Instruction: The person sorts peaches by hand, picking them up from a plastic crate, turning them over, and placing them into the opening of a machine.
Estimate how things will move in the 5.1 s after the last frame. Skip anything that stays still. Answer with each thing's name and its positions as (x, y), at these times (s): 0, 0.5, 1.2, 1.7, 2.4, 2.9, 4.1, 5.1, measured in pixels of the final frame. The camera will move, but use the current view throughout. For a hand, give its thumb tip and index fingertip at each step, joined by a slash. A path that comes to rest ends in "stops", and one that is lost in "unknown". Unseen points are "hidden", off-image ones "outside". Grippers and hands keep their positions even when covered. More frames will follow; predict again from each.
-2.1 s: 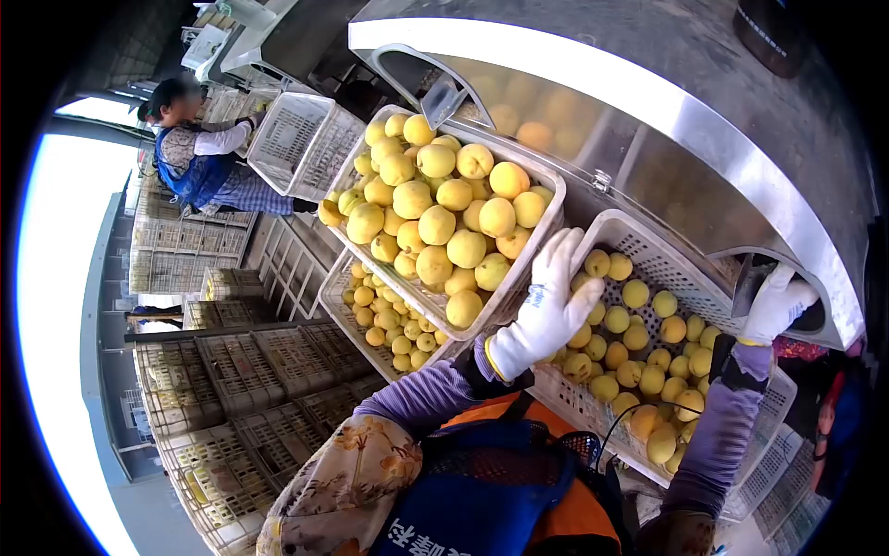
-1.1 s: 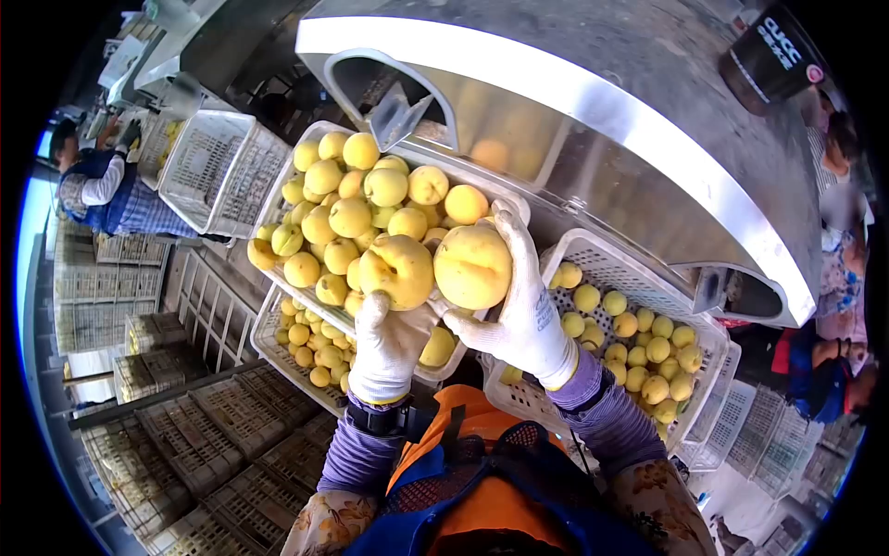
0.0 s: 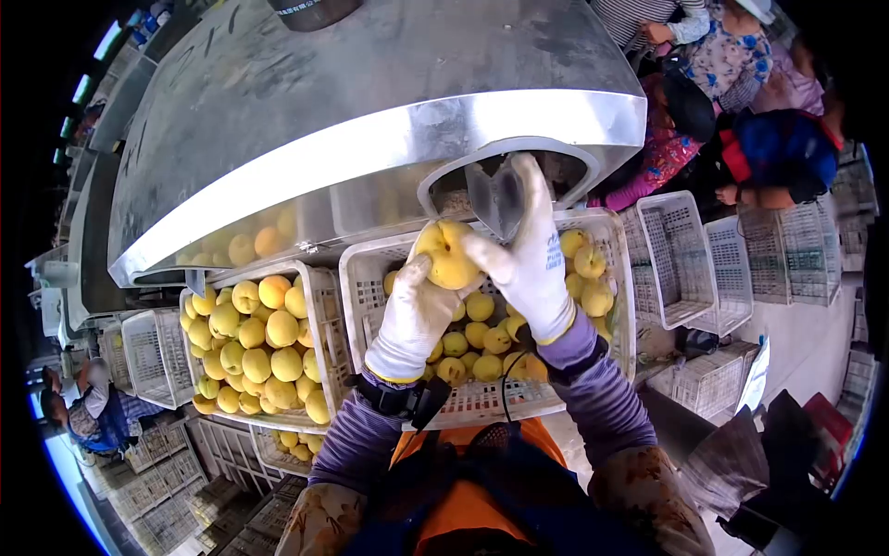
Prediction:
yellow peach: (449, 254) (449, 184) hidden hidden hidden hidden hidden hidden
yellow peach with leaves: hidden hidden hidden (226, 343) (489, 177) hidden hidden hidden
yellow peach: hidden hidden (216, 360) (193, 365) (440, 284) (508, 209) hidden hidden
orange-yellow peach: (275, 291) (275, 291) (275, 291) (275, 291) (275, 291) (275, 291) (258, 298) (499, 197)
yellow peach: hidden hidden hidden hidden hidden hidden (212, 341) (438, 310)
left hand: (421, 257)/(450, 224) (380, 306)/(399, 265) (225, 377)/(207, 345) (189, 385)/(192, 346) (395, 296)/(434, 251) (434, 244)/(458, 210) (190, 348)/(208, 329) (406, 307)/(438, 274)
right hand: (466, 233)/(521, 161) (426, 190)/(465, 156) (223, 341)/(203, 326) (231, 373)/(216, 316) (471, 185)/(506, 148) (475, 228)/(535, 178) (252, 313)/(263, 280) (475, 205)/(522, 163)

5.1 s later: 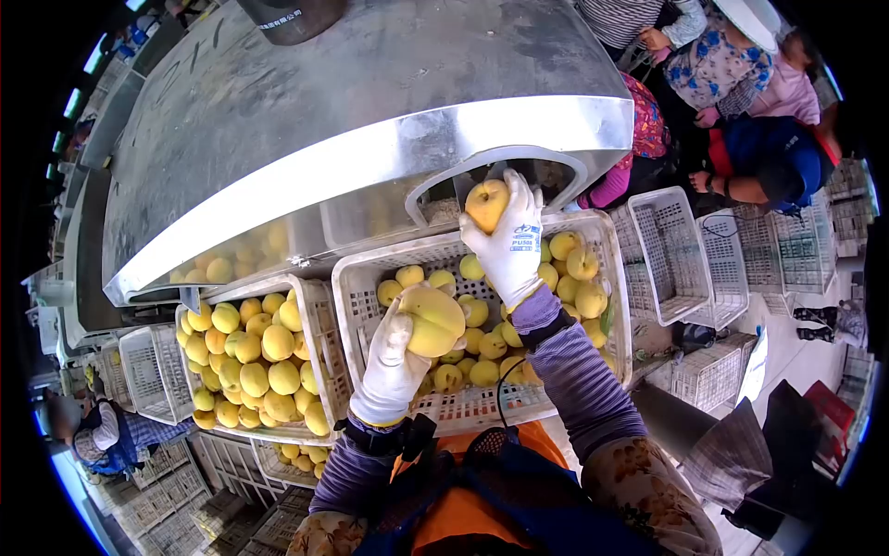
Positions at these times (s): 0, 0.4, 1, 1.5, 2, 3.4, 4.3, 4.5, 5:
yellow peach: (429, 321) (429, 279) (499, 165) hidden hidden hidden hidden hidden hidden
yellow peach: hidden hidden (270, 325) (257, 328) (248, 355) hidden hidden hidden hidden
yellow peach: hidden hidden (178, 331) (192, 316) (206, 375) (482, 205) hidden hidden hidden
yellow peach: hidden hidden hidden hidden (291, 314) (291, 314) (291, 314) (288, 320) (281, 339)
left hand: (397, 320)/(428, 285) (378, 263)/(417, 238) (407, 343)/(393, 304) (210, 313)/(186, 304) (211, 381)/(247, 340) (423, 275)/(442, 245) (233, 364)/(213, 359) (230, 331)/(207, 316) (262, 370)/(248, 334)
right hand: (464, 214)/(509, 169) (462, 237)/(527, 166) (468, 169)/(495, 151) (272, 362)/(260, 326) (262, 379)/(242, 315) (462, 216)/(504, 172) (312, 353)/(298, 334) (295, 323)/(288, 313) (277, 368)/(273, 310)

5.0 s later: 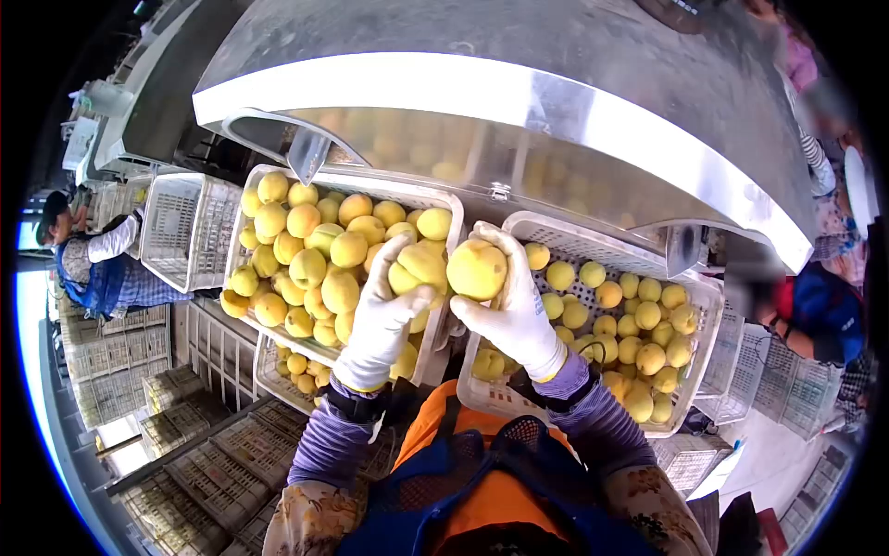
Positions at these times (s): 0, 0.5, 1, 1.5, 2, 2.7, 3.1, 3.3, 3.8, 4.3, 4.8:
yellow peach: (476, 270) (691, 362) (681, 218) hidden hidden hidden hidden hidden hidden hidden hidden
creased yellow peach: (418, 271) (682, 281) (642, 297) (708, 285) hidden hidden hidden hidden hidden hidden hidden
blemished yellow peach: hidden hidden hidden hidden (691, 310) (629, 310) (732, 315) (749, 317) (710, 231) hidden hidden
greenish-yellow peach: hidden hidden hidden hidden hidden (593, 296) (666, 283) (677, 287) (656, 286) (703, 291) (707, 217)
left hand: (429, 295)/(405, 240) (699, 302)/(662, 244) (649, 328)/(639, 264) (644, 326)/(655, 261) (557, 310)/(547, 274) (604, 303)/(589, 278) (668, 286)/(664, 260) (679, 296)/(675, 262) (663, 289)/(647, 254) (698, 270)/(701, 254) (574, 294)/(553, 272)
right hand: (460, 303)/(487, 233) (677, 378)/(718, 317) (667, 207)/(706, 216) (689, 289)/(730, 266) (727, 239)/(739, 243) (608, 324)/(627, 293) (674, 331)/(717, 271) (687, 325)/(738, 277) (672, 224)/(700, 213) (680, 301)/(721, 268) (688, 206)/(701, 217)

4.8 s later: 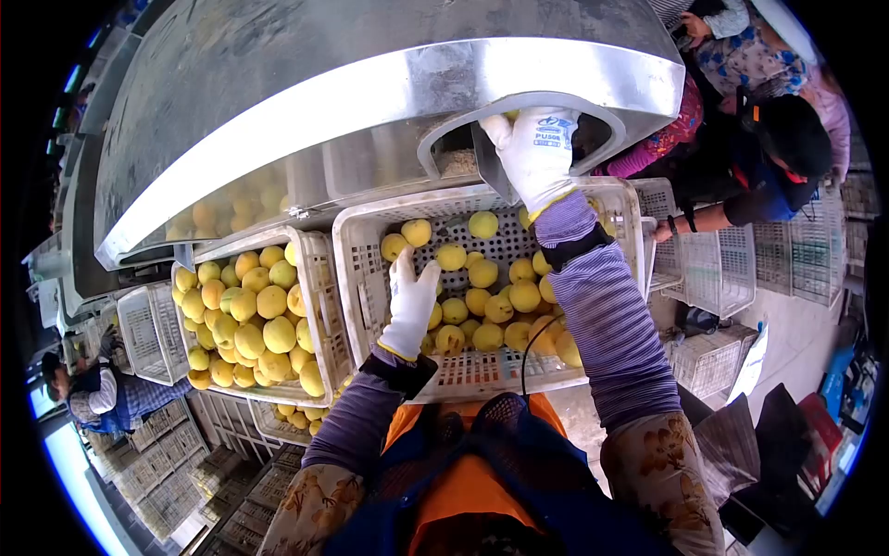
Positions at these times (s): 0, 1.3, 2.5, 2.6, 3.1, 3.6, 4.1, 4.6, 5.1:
greenish-yellow peach: (482, 224) (500, 131) hidden hidden hidden hidden hidden hidden hidden
greenish-yellow peach: hidden hidden hidden (473, 261) (487, 246) (502, 128) hidden hidden hidden
greenish-yellow peach: hidden hidden hidden hidden (442, 262) (449, 236) (499, 172) hidden hidden
orange-yellow peach: hidden hidden hidden hidden hidden hidden (477, 298) (477, 298) (465, 270)
yellow peach: (415, 232) (415, 232) (415, 232) (415, 232) (415, 232) (415, 232) (415, 232) (415, 232) (441, 228)
left hand: (432, 263)/(411, 248) (426, 250)/(436, 205) (440, 298)/(435, 279) (439, 289)/(432, 273) (424, 249)/(449, 238) (413, 221)/(449, 201) (404, 234)/(412, 211) (425, 247)/(404, 226) (455, 241)/(429, 234)
right hand: (469, 118)/(508, 119) (477, 129)/(517, 107) (466, 257)/(468, 248) (475, 289)/(470, 268) (464, 267)/(503, 204) (476, 124)/(511, 111) (476, 182)/(525, 136) (474, 245)/(481, 231) (462, 289)/(471, 258)

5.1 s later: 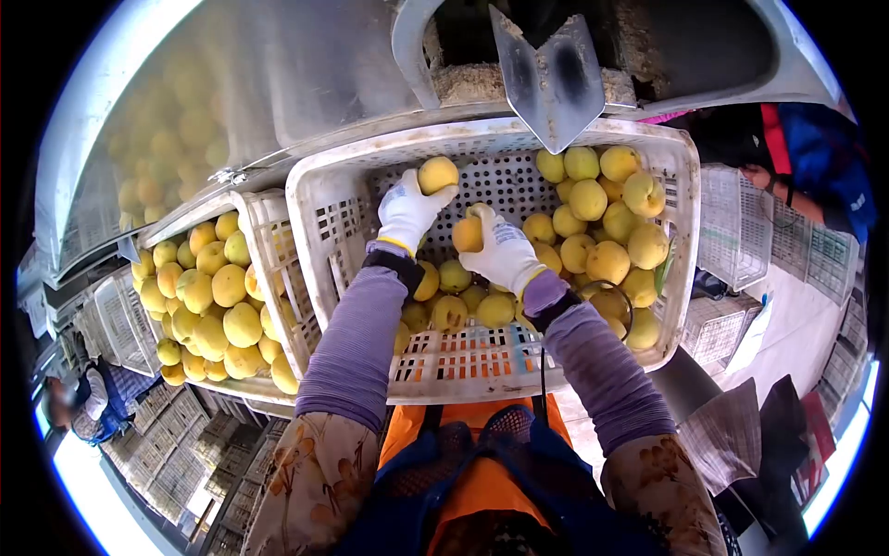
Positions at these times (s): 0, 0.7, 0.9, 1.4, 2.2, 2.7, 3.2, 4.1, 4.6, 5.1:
orange-yellow peach: (469, 234) (597, 61) (564, 14) hidden hidden hidden hidden hidden hidden hidden
yellow peach: (438, 175) (436, 217) (444, 221) (643, 339) hidden hidden hidden hidden hidden hidden
greenish-yellow peach: hidden (458, 347) (452, 352) (468, 342) (512, 311) (578, 13) hidden hidden hidden hidden
yellow peach: hidden hidden hidden hidden hidden (440, 257) (439, 235) (459, 223) (608, 129) hidden
left hand: (457, 192)/(422, 182) (434, 245)/(449, 202) (457, 277)/(450, 186) (560, 296)/(482, 177) (394, 222)/(419, 117) (424, 229)/(397, 203) (448, 237)/(427, 215) (390, 245)/(413, 118) (376, 231)/(393, 90) (458, 293)/(453, 257)
right hand: (465, 256)/(477, 215) (517, 69)/(618, 36) (489, 20)/outside (490, 390)/(649, 179) (445, 318)/(528, 157) (514, 18)/outside (478, 232)/(504, 202) (490, 32)/(558, 1) (526, 155)/(651, 83) (502, 152)/(546, 123)

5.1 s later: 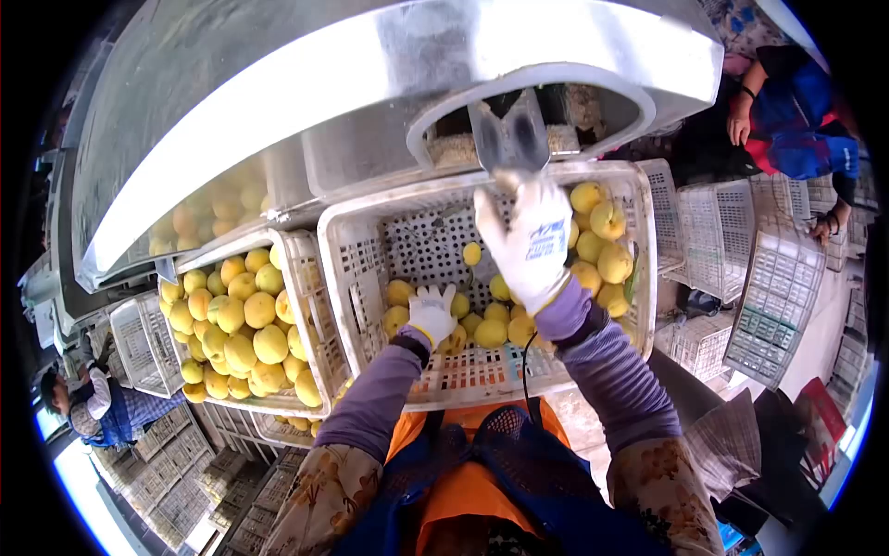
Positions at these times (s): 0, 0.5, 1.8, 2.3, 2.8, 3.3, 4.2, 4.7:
greenish-yellow peach: hidden hidden (414, 217) (441, 228) (512, 156) hidden hidden hidden
orange-yellow peach: hidden hidden (439, 282) (445, 290) (461, 247) (461, 247) (417, 244) (451, 221)
yellow peach: hidden hidden hidden hidden hidden hidden (504, 279) (509, 115)
left hand: (458, 319)/(452, 289) (470, 309)/(452, 279) (362, 234)/(445, 209) (392, 243)/(422, 184) (405, 219)/(416, 203) (456, 282)/(428, 242) (358, 248)/(414, 204) (399, 218)/(430, 186)
right hand: (476, 199)/(504, 176) (490, 280)/(482, 263) (487, 186)/(551, 103) (483, 131)/(558, 67) (484, 169)/(543, 119) (495, 219)/(503, 203) (470, 320)/(535, 218) (472, 120)/(534, 83)

